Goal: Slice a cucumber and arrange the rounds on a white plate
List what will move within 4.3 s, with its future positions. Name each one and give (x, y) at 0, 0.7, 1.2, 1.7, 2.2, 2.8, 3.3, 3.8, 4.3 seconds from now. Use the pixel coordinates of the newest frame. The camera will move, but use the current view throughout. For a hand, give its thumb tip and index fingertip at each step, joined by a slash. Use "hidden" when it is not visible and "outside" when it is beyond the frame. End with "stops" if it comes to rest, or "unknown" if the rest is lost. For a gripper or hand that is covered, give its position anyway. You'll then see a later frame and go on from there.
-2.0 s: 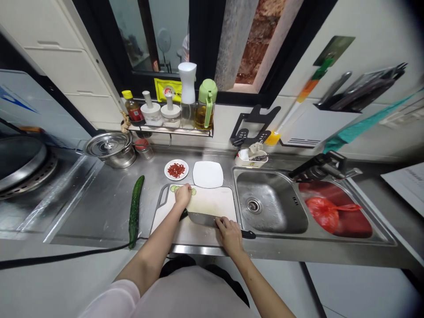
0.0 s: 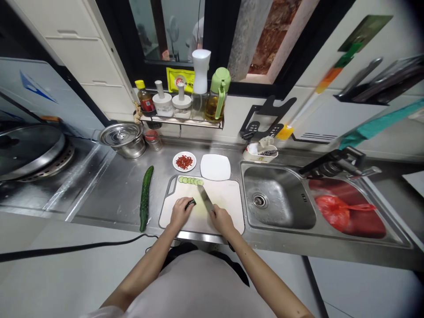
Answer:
kitchen knife with black handle: (208, 203) (201, 202) (200, 202) (199, 202) stops
right hand: (213, 212)/(213, 212) (208, 212)/(207, 211) (208, 213)/(206, 211) (207, 211)/(205, 210) (207, 212)/(203, 210) (206, 212)/(202, 209) (205, 211)/(201, 209) stops

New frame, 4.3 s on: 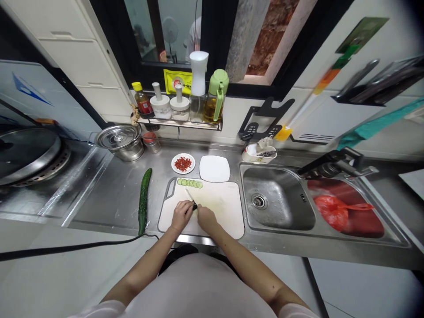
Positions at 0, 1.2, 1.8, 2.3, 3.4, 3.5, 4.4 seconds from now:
kitchen knife with black handle: (195, 203) (213, 204) (217, 210) (222, 214) (222, 203) (223, 202) (201, 206)
round cucumber slice: hidden (209, 200) (211, 204) (201, 187) stops
left hand: (191, 206)/(195, 204) (180, 196)/(183, 192) (209, 204)/(209, 200) (198, 187)/(199, 187) (187, 186)/(188, 185) (185, 191)/(186, 191) (193, 209)/(196, 206)
right hand: (202, 212)/(198, 210) (222, 208)/(217, 202) (223, 211)/(218, 205) (232, 219)/(227, 212) (229, 210)/(226, 213) (227, 210)/(225, 214) (208, 215)/(207, 214)

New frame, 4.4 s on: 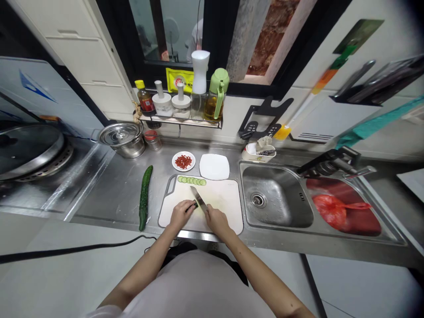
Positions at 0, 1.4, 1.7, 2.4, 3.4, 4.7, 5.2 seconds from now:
kitchen knife with black handle: (201, 202) (199, 202) (198, 201) (199, 204) (195, 200) (198, 197) (213, 205)
left hand: (194, 206)/(196, 202) (191, 203)/(194, 200) (191, 203)/(194, 200) (191, 202)/(194, 199) (191, 202)/(193, 200) (190, 202)/(193, 199) (184, 196)/(186, 192)
right hand: (208, 211)/(207, 210) (206, 212)/(204, 210) (205, 211)/(203, 209) (208, 216)/(204, 213) (205, 211)/(200, 207) (205, 206)/(203, 205) (222, 208)/(218, 203)

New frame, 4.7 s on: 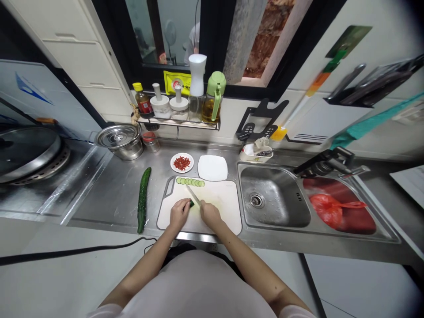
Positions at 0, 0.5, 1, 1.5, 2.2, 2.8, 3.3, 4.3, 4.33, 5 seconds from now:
kitchen knife with black handle: (196, 198) (212, 206) (216, 210) (223, 213) (224, 212) (221, 207) (219, 205) stops
short dark green cucumber piece: (189, 204) (187, 204) (183, 207) (183, 207) (185, 205) (188, 204) (171, 185) (163, 177) stops
round cucumber slice: hidden (208, 200) (211, 203) (205, 189) (204, 185) stops
left hand: (188, 203)/(191, 200) (182, 197)/(185, 193) (210, 204)/(210, 202) (204, 188)/(204, 188) (202, 181)/(202, 183) (189, 210)/(187, 199) (174, 190)/(169, 184) (167, 180)/(161, 175) (167, 179)/(161, 175) (165, 182)/(161, 179)
right hand: (204, 207)/(202, 206) (221, 209)/(217, 204) (223, 211)/(219, 207) (231, 217)/(227, 212) (231, 218)/(228, 213) (230, 214)/(227, 208) (228, 212)/(225, 207) stops

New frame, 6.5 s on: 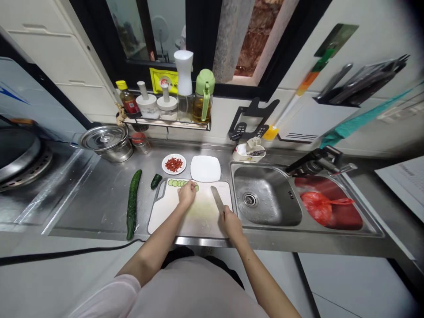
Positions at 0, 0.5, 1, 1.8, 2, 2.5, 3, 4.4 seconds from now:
kitchen knife with black handle: (219, 203) (205, 209) (198, 214) (195, 214) (195, 213) (194, 213) (193, 212) (207, 216)
round cucumber slice: (196, 187) (185, 201) (185, 202) (185, 202) (185, 202) (185, 202) (185, 201) (174, 194)
left hand: (192, 189)/(195, 187) (180, 201)/(181, 198) (180, 200)/(179, 197) (179, 199)/(179, 197) (180, 199)/(179, 196) (180, 199)/(179, 196) (180, 199)/(179, 197) (170, 193)/(171, 192)
right hand: (223, 213)/(223, 211) (213, 218)/(211, 218) (208, 222)/(206, 222) (207, 222)/(203, 220) (207, 221)/(202, 219) (206, 221)/(201, 217) (205, 220)/(200, 218) (216, 226)/(213, 224)

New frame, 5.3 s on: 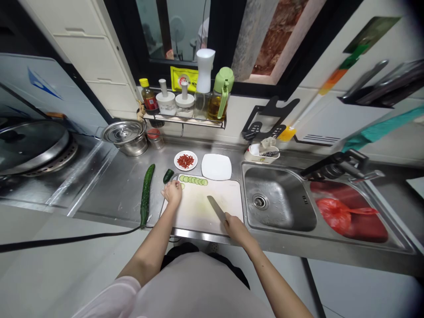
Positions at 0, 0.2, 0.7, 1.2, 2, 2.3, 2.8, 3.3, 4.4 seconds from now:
kitchen knife with black handle: (219, 212) (223, 210) (229, 213) (225, 212) (218, 213) (211, 213) (208, 212) stops
round cucumber slice: (205, 183) (205, 183) (206, 183) (202, 191) (198, 200) stops
left hand: (179, 184)/(180, 183) (191, 183)/(191, 182) (205, 183)/(205, 180) (200, 189)/(199, 189) (194, 196)/(195, 195) stops
right hand: (228, 222)/(224, 220) (230, 221)/(227, 219) (235, 223)/(232, 221) (232, 221)/(229, 220) (225, 224)/(223, 222) (220, 224)/(216, 222) stops

